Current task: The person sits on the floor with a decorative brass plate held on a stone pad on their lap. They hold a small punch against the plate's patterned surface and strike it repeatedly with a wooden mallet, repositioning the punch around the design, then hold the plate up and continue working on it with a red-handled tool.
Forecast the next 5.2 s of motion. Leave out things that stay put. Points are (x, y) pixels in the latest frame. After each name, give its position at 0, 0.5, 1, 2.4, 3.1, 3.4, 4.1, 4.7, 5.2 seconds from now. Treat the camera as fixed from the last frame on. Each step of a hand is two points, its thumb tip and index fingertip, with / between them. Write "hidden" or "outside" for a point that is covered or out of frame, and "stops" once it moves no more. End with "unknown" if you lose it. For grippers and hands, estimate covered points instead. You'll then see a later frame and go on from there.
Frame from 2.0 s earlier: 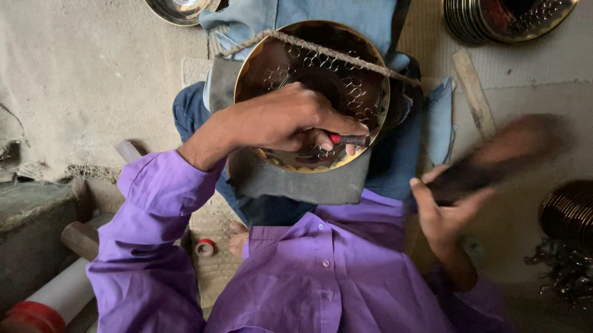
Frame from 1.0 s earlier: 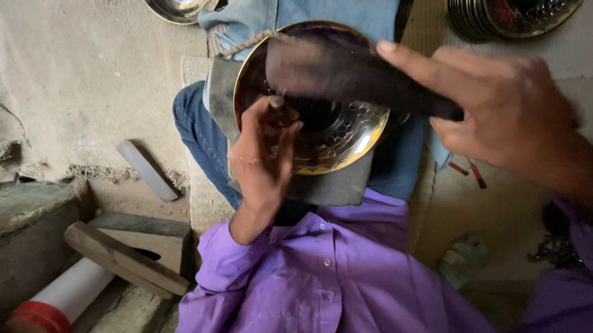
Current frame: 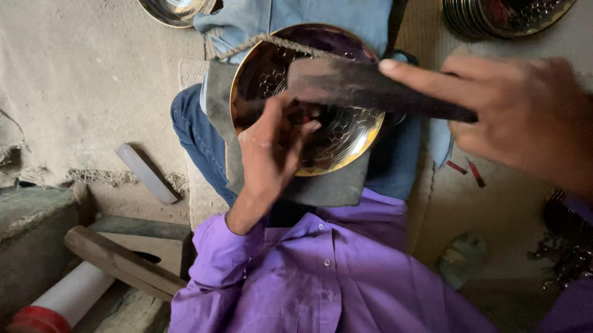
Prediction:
dark wooden mallet: (380, 91) (442, 107) (400, 150) (347, 81) (401, 63) (400, 117) (432, 195) (434, 149) (418, 153)
metal punch with red band: (300, 114) (341, 121) (348, 138) (281, 115) (314, 107) (337, 126) (349, 165) (355, 126) (358, 134)
left hand: (311, 123)/(296, 94) (334, 136)/(349, 100) (323, 144)/(367, 121) (298, 129)/(277, 107) (313, 129)/(310, 95) (331, 141)/(346, 103) (325, 166)/(377, 165) (325, 136)/(365, 111) (342, 142)/(381, 121)
right hand: (453, 118)/(398, 69) (438, 163)/(461, 94) (413, 183)/(431, 148) (431, 106)/(369, 52) (427, 125)/(427, 36) (441, 156)/(434, 101) (408, 185)/(424, 186) (418, 178)/(454, 159) (424, 186)/(440, 164)

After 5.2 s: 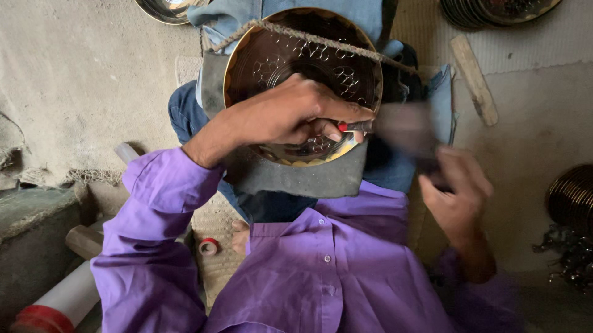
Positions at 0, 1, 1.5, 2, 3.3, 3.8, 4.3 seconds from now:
dark wooden mallet: (417, 146) (424, 47) (403, 66) (451, 83) (401, 156) (425, 83) (370, 93)
metal punch with red band: (354, 127) (303, 101) (314, 102) (326, 105) (351, 140) (321, 109) (296, 114)
left hand: (338, 136)/(377, 113) (310, 117)/(299, 86) (319, 116)/(312, 81) (324, 121)/(329, 84) (334, 151)/(372, 132) (316, 125)/(322, 88) (307, 124)/(288, 98)
right hand: (424, 179)/(439, 156) (442, 110)/(404, 41) (453, 106)/(430, 42) (449, 122)/(475, 70) (403, 176)/(428, 163) (414, 146)/(445, 70) (435, 117)/(388, 61)

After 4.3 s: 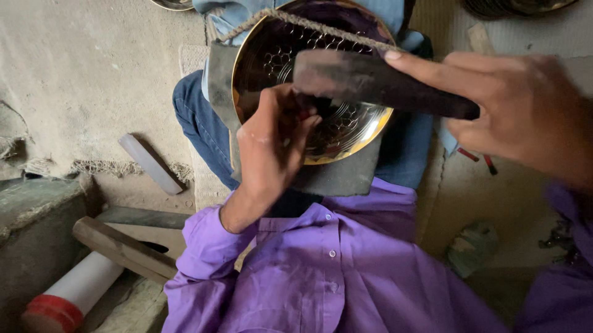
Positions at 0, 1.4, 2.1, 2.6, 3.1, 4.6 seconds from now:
dark wooden mallet: (382, 85) (435, 165) (397, 185) (410, 158) (426, 148) (365, 85)
metal punch with red band: (304, 107) (364, 145) (355, 172) (354, 146) (350, 127) (285, 114)
left hand: (315, 117)/(296, 90) (333, 144)/(388, 137) (331, 169)/(366, 181) (333, 151)/(381, 141) (333, 139)/(367, 106) (298, 120)/(275, 93)
right hand: (449, 112)/(402, 53) (406, 180)/(424, 169) (410, 181)/(420, 188) (412, 177)/(436, 165) (414, 171)/(446, 150) (453, 109)/(382, 67)

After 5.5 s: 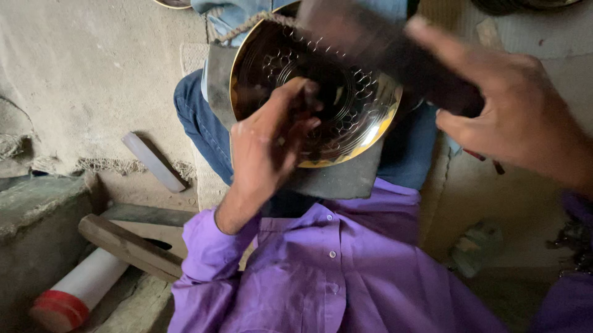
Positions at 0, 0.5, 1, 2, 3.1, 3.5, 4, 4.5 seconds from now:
dark wooden mallet: (391, 56) (433, 102) (489, 187) (421, 87) (397, 54) (389, 71) (454, 92) (469, 159)
metal punch with red band: (309, 97) (336, 110) (354, 149) (324, 96) (284, 92) (309, 91) (340, 113) (353, 140)
left hand: (312, 120)/(306, 85) (330, 129)/(345, 86) (332, 149)/(381, 142) (312, 120)/(320, 81) (300, 110)/(278, 79) (304, 112)/(306, 81) (305, 130)/(350, 90) (334, 149)/(379, 137)
right hand: (434, 112)/(410, 24) (431, 154)/(459, 88) (420, 188)/(491, 187) (424, 139)/(457, 76) (467, 100)/(445, 36) (443, 123)/(432, 48) (425, 154)/(448, 112) (413, 178)/(472, 162)

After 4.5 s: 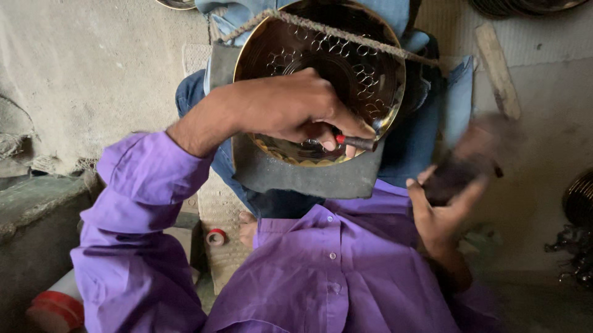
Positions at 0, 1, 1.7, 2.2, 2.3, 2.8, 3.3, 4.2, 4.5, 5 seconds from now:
dark wooden mallet: (468, 162) (489, 90) (404, 57) (400, 51) (384, 78) (392, 91) (418, 126) (422, 127) (483, 145) (437, 171)
metal punch with red band: (354, 142) (335, 102) (298, 88) (306, 91) (301, 90) (308, 99) (345, 116) (340, 114) (319, 60) (300, 41)
left hand: (335, 150)/(380, 138) (323, 120)/(343, 79) (308, 108)/(294, 76) (309, 109)/(301, 76) (307, 105)/(299, 75) (309, 113)/(307, 78) (322, 126)/(362, 97) (320, 124)/(353, 96) (315, 80)/(321, 44) (304, 62)/(301, 29)
right hand: (413, 181)/(472, 164) (428, 148)/(495, 101) (458, 106)/(455, 38) (436, 107)/(433, 23) (445, 123)/(409, 64) (451, 139)/(433, 84) (417, 167)/(449, 120) (431, 159)/(457, 130) (433, 138)/(449, 136) (445, 171)/(440, 132)

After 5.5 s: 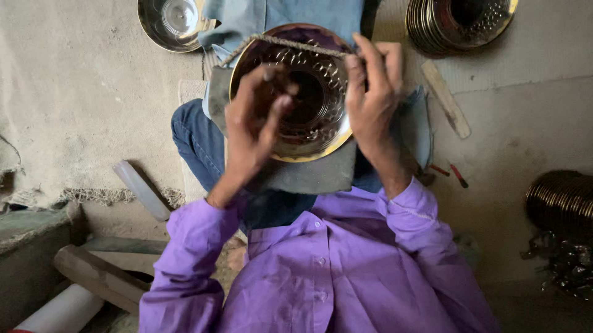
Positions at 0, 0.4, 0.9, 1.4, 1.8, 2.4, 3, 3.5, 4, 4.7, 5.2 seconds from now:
dark wooden mallet: (426, 177) (426, 177) (426, 177) (426, 177) (426, 177) (426, 177) (426, 177) (412, 195) (492, 157) (484, 158) (417, 173)
metal punch with red band: (271, 79) (282, 104) (255, 29) (255, 25) (245, 35) (223, 60) (286, 115) (320, 125) (331, 135) (349, 150) (351, 159)
patterned brass plate: (298, 93) (301, 95) (302, 88) (311, 82) (304, 91) (304, 103) stops
braided rope: (304, 46) (304, 46) (304, 46) (321, 41) (313, 60) (305, 74) stops
left hand: (285, 98)/(277, 70) (293, 111)/(276, 88) (260, 27)/(252, 16) outside/(251, 12) (261, 22)/(238, 38) (228, 85)/(226, 62) (298, 128)/(290, 107) (324, 147)/(324, 114) (324, 153)/(340, 113) (328, 163)/(362, 133) (330, 172)/(366, 147)
right hand: (347, 47)/(354, 27) (354, 49)/(362, 45) (351, 52)/(358, 33) (406, 61)/(412, 50) (412, 93)/(417, 71) (371, 116)/(380, 88) (387, 133)/(411, 101) (423, 201)/(412, 176) (447, 210)/(469, 170) (427, 205)/(478, 173) (423, 204)/(435, 191)

